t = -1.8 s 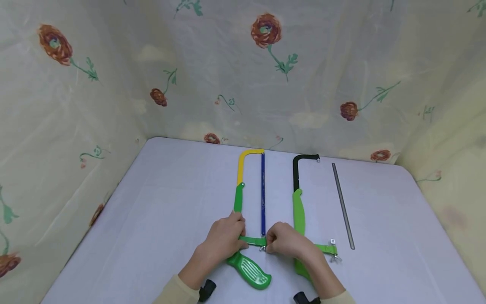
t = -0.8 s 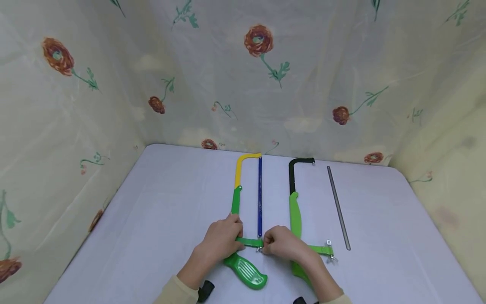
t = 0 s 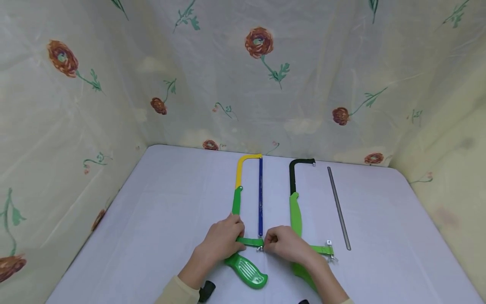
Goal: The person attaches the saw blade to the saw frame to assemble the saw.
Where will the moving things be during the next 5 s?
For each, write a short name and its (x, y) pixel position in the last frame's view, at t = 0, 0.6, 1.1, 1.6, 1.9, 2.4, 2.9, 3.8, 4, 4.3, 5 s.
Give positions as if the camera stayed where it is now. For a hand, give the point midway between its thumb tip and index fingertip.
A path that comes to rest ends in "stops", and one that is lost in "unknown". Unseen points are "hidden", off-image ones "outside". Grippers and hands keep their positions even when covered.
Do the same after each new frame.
left hand: (252, 237) (255, 236) (258, 234) (259, 229) (264, 228) (271, 229) (279, 231) (296, 238) unknown
right hand: (272, 242) (272, 241) (273, 231) (275, 223) (278, 217) (287, 217) (296, 218) (326, 222) (333, 225) (337, 225) (341, 222)

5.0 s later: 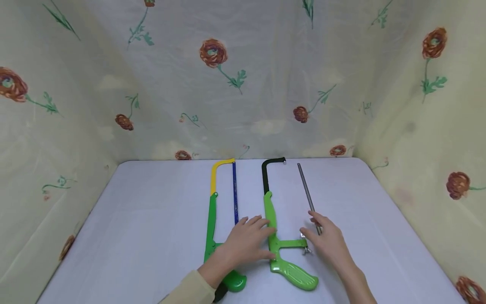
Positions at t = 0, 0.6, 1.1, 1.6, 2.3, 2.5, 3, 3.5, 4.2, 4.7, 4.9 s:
right hand: (310, 214) (314, 213) (316, 215) (320, 217) (320, 220) (320, 221) (321, 222) (321, 221) (318, 220) (317, 216) (316, 216)

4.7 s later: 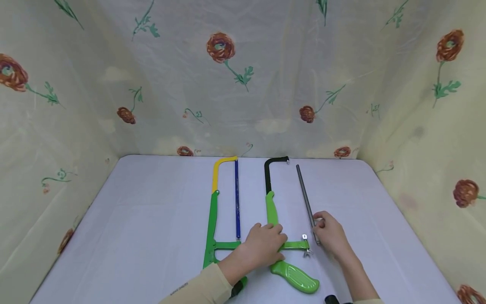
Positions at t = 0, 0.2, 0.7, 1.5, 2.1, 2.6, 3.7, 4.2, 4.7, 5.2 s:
gray saw blade: (308, 204) (306, 203) (305, 199) (300, 198) stops
right hand: (319, 218) (318, 217) (316, 212) (311, 212) (310, 213) (310, 214) (308, 218) stops

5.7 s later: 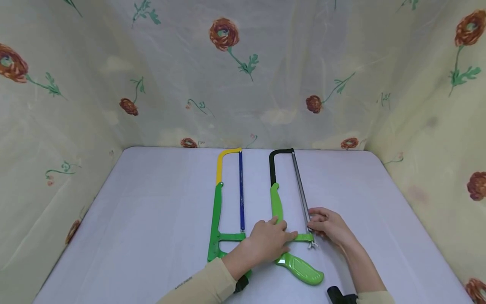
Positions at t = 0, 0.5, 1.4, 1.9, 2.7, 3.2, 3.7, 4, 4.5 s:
right hand: (312, 212) (311, 213) (312, 214) (313, 216) (316, 222) (317, 230) (317, 237) stops

